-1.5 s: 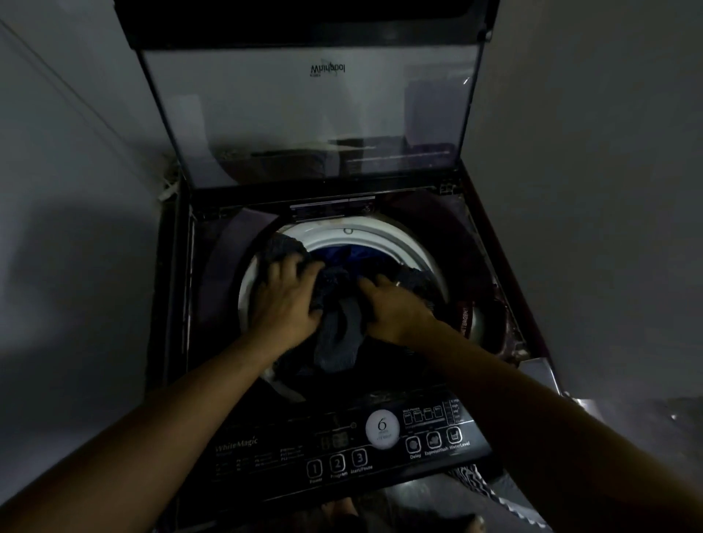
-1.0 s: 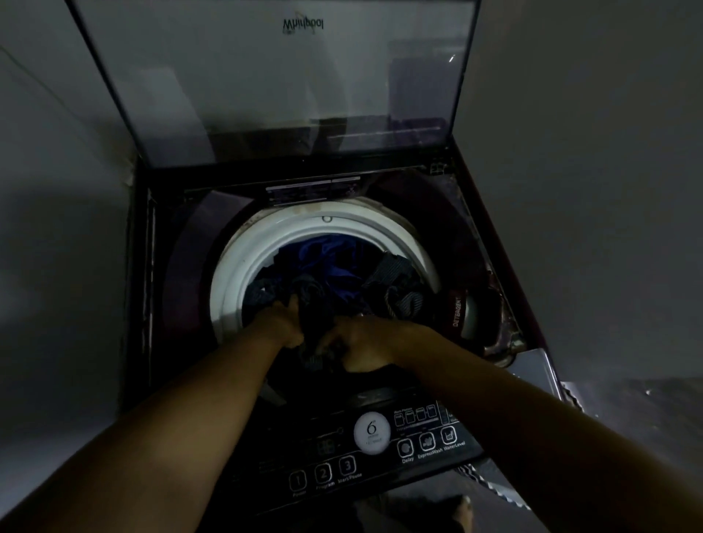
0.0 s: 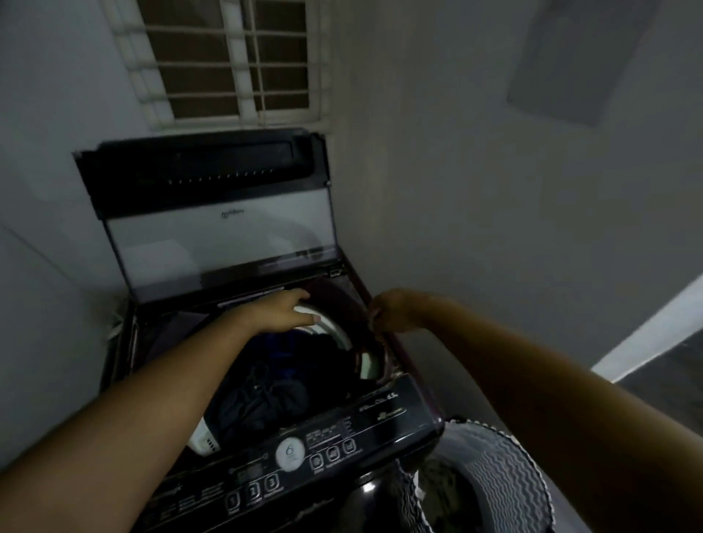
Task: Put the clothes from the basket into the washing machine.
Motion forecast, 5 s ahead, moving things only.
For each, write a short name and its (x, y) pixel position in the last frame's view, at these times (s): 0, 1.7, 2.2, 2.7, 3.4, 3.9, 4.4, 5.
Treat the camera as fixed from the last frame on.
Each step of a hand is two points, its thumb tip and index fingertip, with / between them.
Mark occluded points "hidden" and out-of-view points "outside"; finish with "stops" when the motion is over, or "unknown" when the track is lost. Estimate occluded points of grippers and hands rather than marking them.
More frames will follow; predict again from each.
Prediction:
khaki shirt with orange print: (439, 489) (439, 489) (437, 482) (433, 499) (449, 532) (478, 498) (556, 436) (499, 312)
left hand: (318, 322)/(306, 298) (456, 478)/(446, 473) (436, 480)/(430, 484) (429, 479)/(424, 483) (454, 520)/(459, 521) (464, 480)/(465, 470) (551, 425)/(565, 424) (510, 276)/(511, 270)
right hand: (374, 327)/(376, 323) (483, 500)/(483, 492) (451, 495)/(452, 486) (446, 493)/(446, 499) (462, 500)/(458, 504) (498, 469)/(501, 471) (623, 383)/(632, 397) (577, 316)/(579, 317)

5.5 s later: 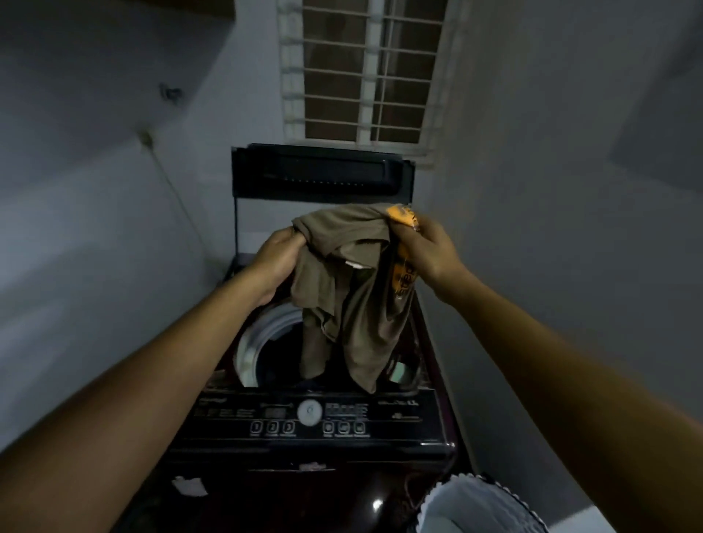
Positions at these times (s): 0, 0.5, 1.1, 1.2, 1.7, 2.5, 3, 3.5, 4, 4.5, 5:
khaki shirt with orange print: (351, 286) (324, 317) (325, 358) stops
olive green garment: outside outside outside outside outside outside outside outside outside (604, 471) (463, 286)
left hand: (310, 229)/(324, 234) (279, 287)/(291, 268) (354, 288)/(366, 277) (387, 287)/(398, 279) (575, 380)/(584, 374) (479, 527)/(481, 525) outside outside (548, 526)/(534, 513) (622, 441)/(610, 431) (438, 216)/(446, 195)
right hand: (394, 218)/(385, 222) (354, 282)/(351, 288) (414, 297)/(408, 296) (448, 302)/(442, 304) (655, 423)/(640, 419) outside outside outside outside (626, 469)/(616, 464) (455, 284)/(466, 251)

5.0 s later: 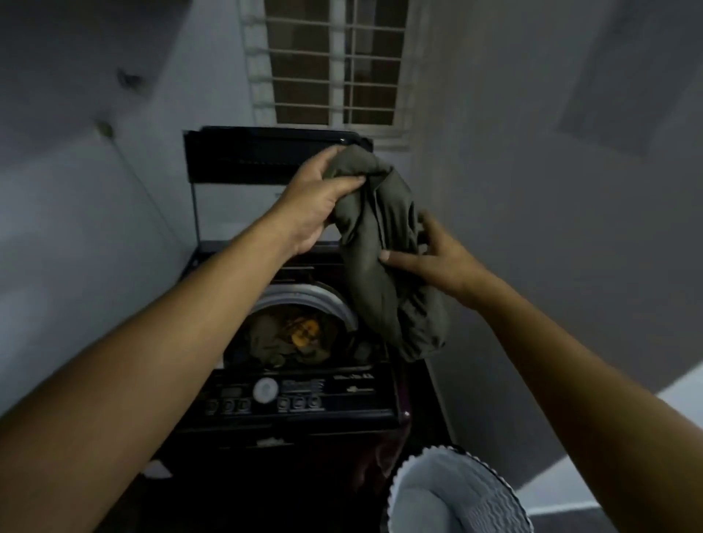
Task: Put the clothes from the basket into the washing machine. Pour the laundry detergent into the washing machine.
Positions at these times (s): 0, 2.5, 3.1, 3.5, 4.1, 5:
olive green garment: (387, 253) (289, 329) (293, 321) (264, 333) stops
left hand: (362, 184)/(367, 162) (265, 345)/(259, 327) (281, 334)/(287, 319) (176, 333)/(182, 313) outside outside
right hand: (384, 252)/(400, 220) (308, 362)/(305, 351) (286, 354)/(288, 345) (252, 332)/(260, 320) (68, 377)/(70, 345) outside

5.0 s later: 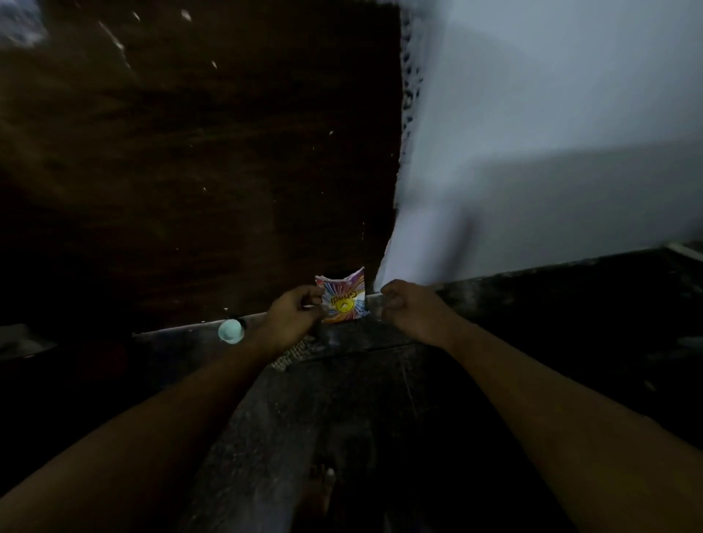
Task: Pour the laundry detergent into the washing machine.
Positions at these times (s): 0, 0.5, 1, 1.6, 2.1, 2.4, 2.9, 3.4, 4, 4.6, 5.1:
colorful Ghadi detergent packet: (342, 297) (337, 288) (332, 298) (349, 322) (435, 344) hidden hidden hidden hidden hidden hidden
left hand: (325, 309)/(326, 294) (326, 297)/(325, 284) (322, 305)/(318, 289) (343, 320)/(345, 315) (420, 336)/(432, 316) unknown
right hand: (382, 311)/(383, 297) (345, 300)/(349, 269) (346, 294)/(350, 292) (372, 315)/(372, 300) (463, 389)/(438, 362) unknown

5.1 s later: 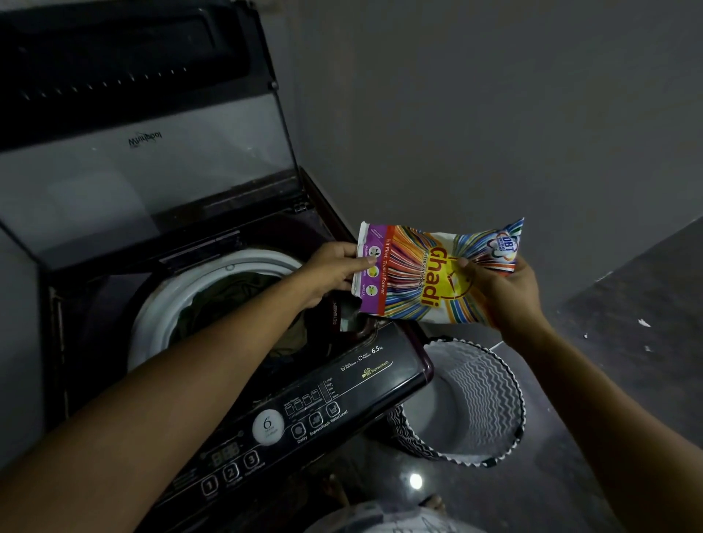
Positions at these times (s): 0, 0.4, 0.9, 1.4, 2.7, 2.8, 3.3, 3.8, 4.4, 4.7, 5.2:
colorful Ghadi detergent packet: (434, 274) (432, 268) (436, 260) (436, 269) (436, 256) (436, 257) (438, 260) (437, 256) (439, 251) (438, 262) (441, 250)
left hand: (376, 260)/(377, 259) (375, 257)/(376, 257) (379, 242)/(381, 241) (379, 255)/(381, 253) (378, 241)/(379, 240) (378, 243)/(380, 242) (378, 247)/(379, 246) (379, 243)/(380, 242) (379, 237)/(381, 236) (379, 249)/(381, 247) (381, 234)/(383, 233)
right hand: (460, 265)/(470, 253) (461, 259)/(470, 246) (467, 251)/(478, 240) (467, 260)/(477, 247) (470, 240)/(480, 228) (470, 242)/(476, 229) (471, 243)/(478, 232) (473, 241)/(475, 230) (472, 234)/(476, 224) (471, 246)/(473, 235) (475, 235)/(478, 226)

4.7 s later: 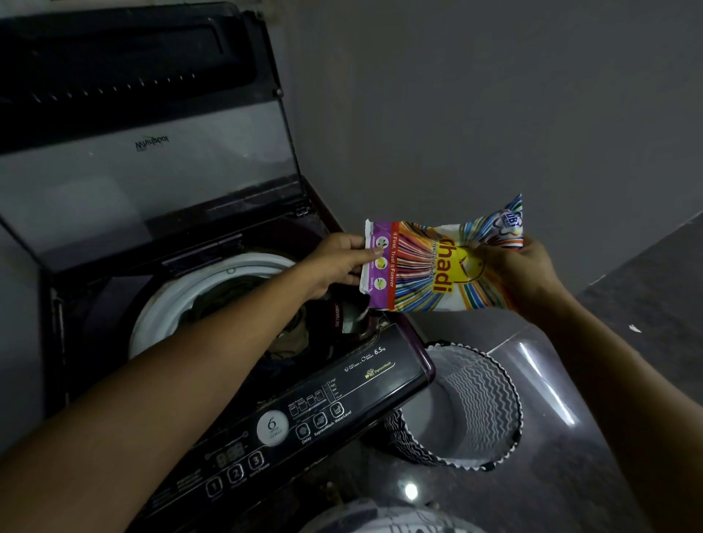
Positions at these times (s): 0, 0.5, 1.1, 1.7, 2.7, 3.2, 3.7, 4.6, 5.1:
colorful Ghadi detergent packet: (439, 264) (442, 252) (441, 250) (441, 250) (487, 208) (555, 165) (437, 371) outside outside
left hand: (382, 251)/(383, 250) (384, 236)/(385, 236) (384, 234)/(385, 234) (382, 234)/(383, 234) (505, 134)/(485, 138) (689, 40)/(636, 41) (535, 509)/(446, 456) outside outside
right hand: (471, 248)/(473, 238) (475, 237)/(478, 229) (476, 232)/(478, 225) (475, 232)/(478, 225) (520, 209)/(477, 207) (559, 155)/(488, 170) (476, 308)/(338, 405) outside outside

